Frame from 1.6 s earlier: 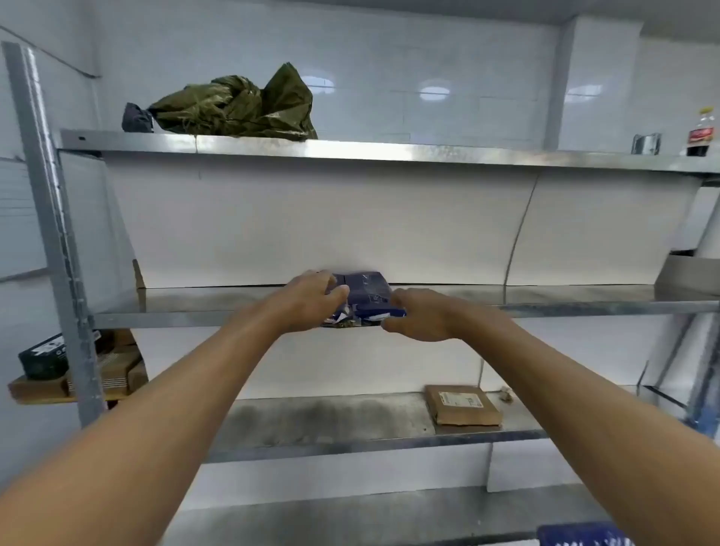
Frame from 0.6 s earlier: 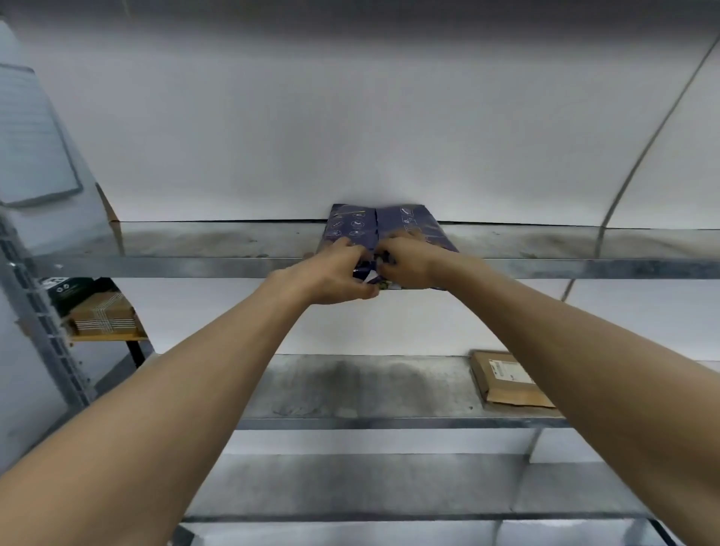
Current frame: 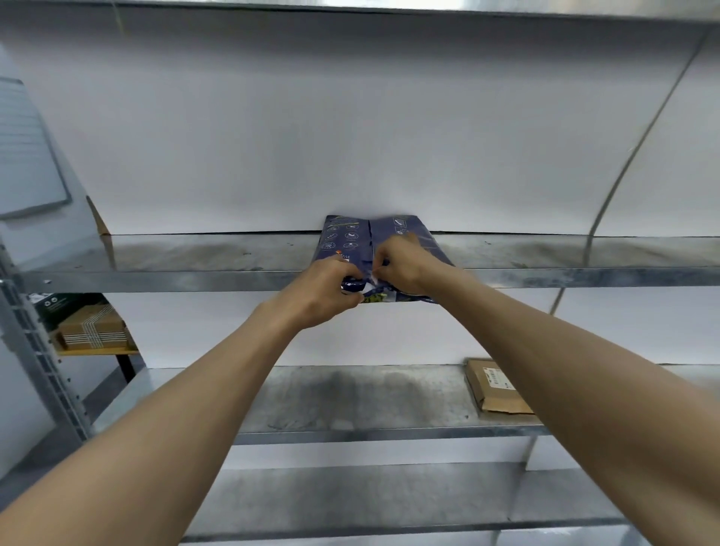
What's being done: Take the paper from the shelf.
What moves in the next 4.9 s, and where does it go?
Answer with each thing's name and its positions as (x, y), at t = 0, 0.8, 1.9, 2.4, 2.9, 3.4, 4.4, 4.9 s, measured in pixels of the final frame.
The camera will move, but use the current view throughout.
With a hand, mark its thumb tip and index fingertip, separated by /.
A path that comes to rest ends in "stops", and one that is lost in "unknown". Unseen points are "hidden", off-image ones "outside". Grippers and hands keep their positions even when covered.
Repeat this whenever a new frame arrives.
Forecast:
stack of white paper sheets: hidden hidden (384, 260) (384, 259) (385, 253) (383, 257) (388, 276) (385, 325)
left hand: (360, 295)/(362, 279) (360, 263)/(352, 275) (354, 271)/(358, 248) (350, 274)/(352, 262) (334, 262)/(336, 277) (346, 265)/(348, 264) (346, 309)/(344, 309) (327, 325)/(302, 279)
right hand: (385, 272)/(387, 287) (393, 291)/(377, 287) (405, 272)/(397, 246) (421, 280)/(417, 269) (427, 261)/(432, 269) (421, 272)/(415, 270) (441, 297)/(443, 288) (443, 335)/(444, 319)

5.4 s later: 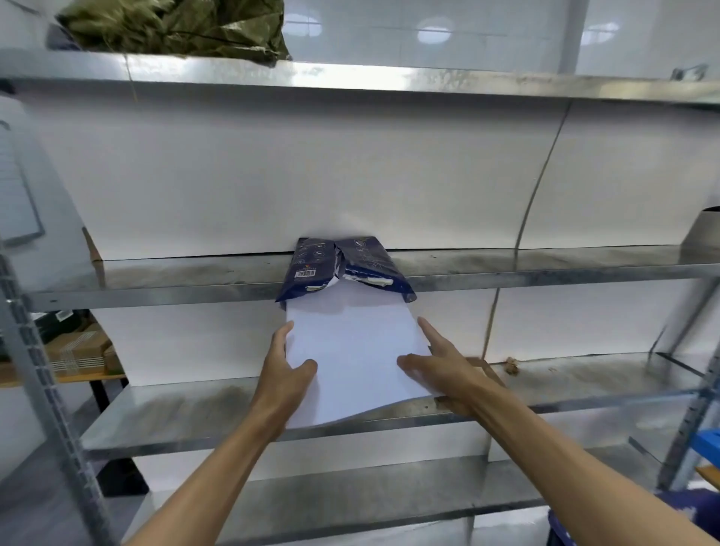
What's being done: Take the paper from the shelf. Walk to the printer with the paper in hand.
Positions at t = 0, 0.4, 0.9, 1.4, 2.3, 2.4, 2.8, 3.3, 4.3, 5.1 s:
stack of white paper sheets: (353, 349) (359, 383) (125, 466) hidden hidden hidden hidden hidden hidden hidden
left hand: (312, 361)/(296, 320) (308, 406)/(284, 361) (11, 535)/outside unknown
right hand: (398, 363)/(404, 321) (412, 396)/(412, 348) (222, 456)/(210, 384) unknown

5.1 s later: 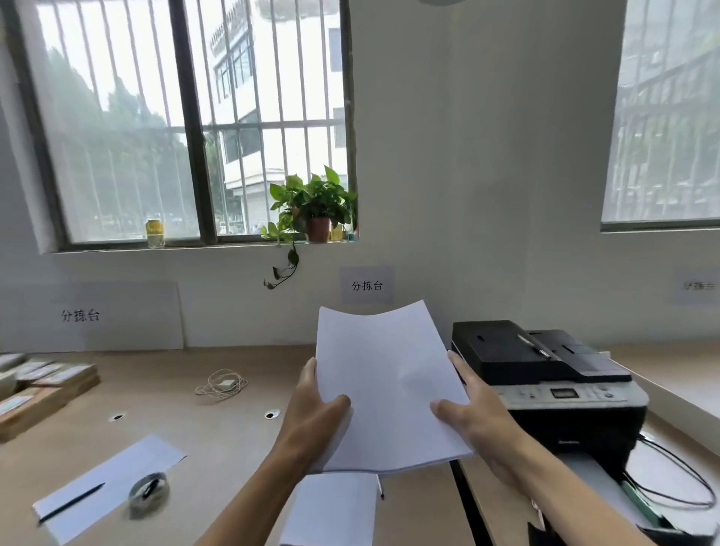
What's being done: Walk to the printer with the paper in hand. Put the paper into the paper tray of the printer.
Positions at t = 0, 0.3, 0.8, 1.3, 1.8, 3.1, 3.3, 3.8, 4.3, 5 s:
stack of white paper sheets: (386, 390) (368, 354) (378, 321) (383, 361) (404, 442) (411, 360) (426, 356) (495, 392) (573, 451) (640, 508)
left hand: (341, 405)/(347, 371) (331, 367)/(335, 344) (353, 331)/(335, 303) (364, 385)/(356, 371) (378, 457)/(368, 450) (384, 371)/(382, 361) (398, 364)/(396, 353) (465, 400)/(462, 385) (540, 459)/(530, 435) (613, 522)/(603, 503)
right hand: (434, 406)/(435, 358) (404, 366)/(411, 323) (402, 334)/(408, 310) (411, 394)/(406, 379) (423, 473)/(422, 463) (438, 370)/(435, 347) (454, 361)/(453, 345) (529, 398)/(522, 381) (615, 462)/(599, 439) (694, 532)/(672, 507)

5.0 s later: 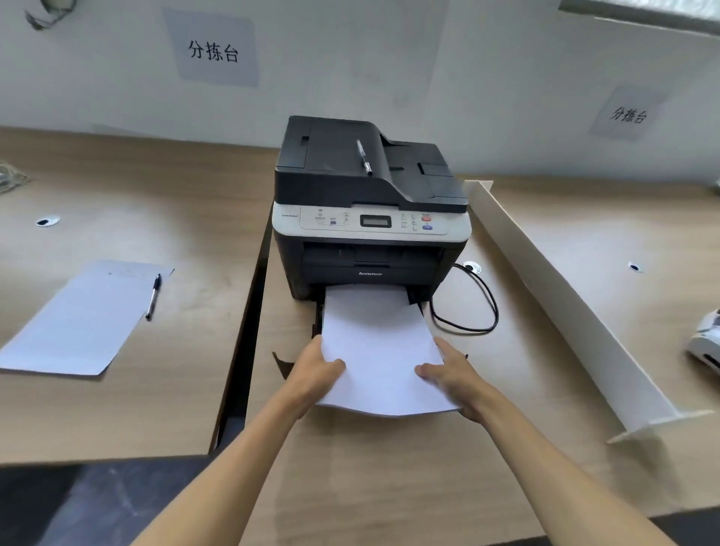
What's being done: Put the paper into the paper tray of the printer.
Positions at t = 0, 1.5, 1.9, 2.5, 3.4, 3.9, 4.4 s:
stack of white paper sheets: (378, 350) (369, 318) (369, 319) (374, 317) (374, 315) (371, 292) hidden
black printer paper tray: (378, 362) (378, 362) (378, 362) (378, 362) (372, 347) (371, 315) (369, 301)
left hand: (338, 363)/(342, 345) (342, 312)/(327, 298) (339, 323)/(319, 307) (338, 335)/(325, 327) (324, 374)/(284, 314) (326, 317)/(280, 288) (322, 294)/(283, 256)
right hand: (421, 372)/(415, 349) (397, 316)/(408, 289) (402, 324)/(410, 305) (415, 329)/(419, 316) (432, 379)/(453, 329) (421, 322)/(452, 294) (415, 297)/(436, 270)

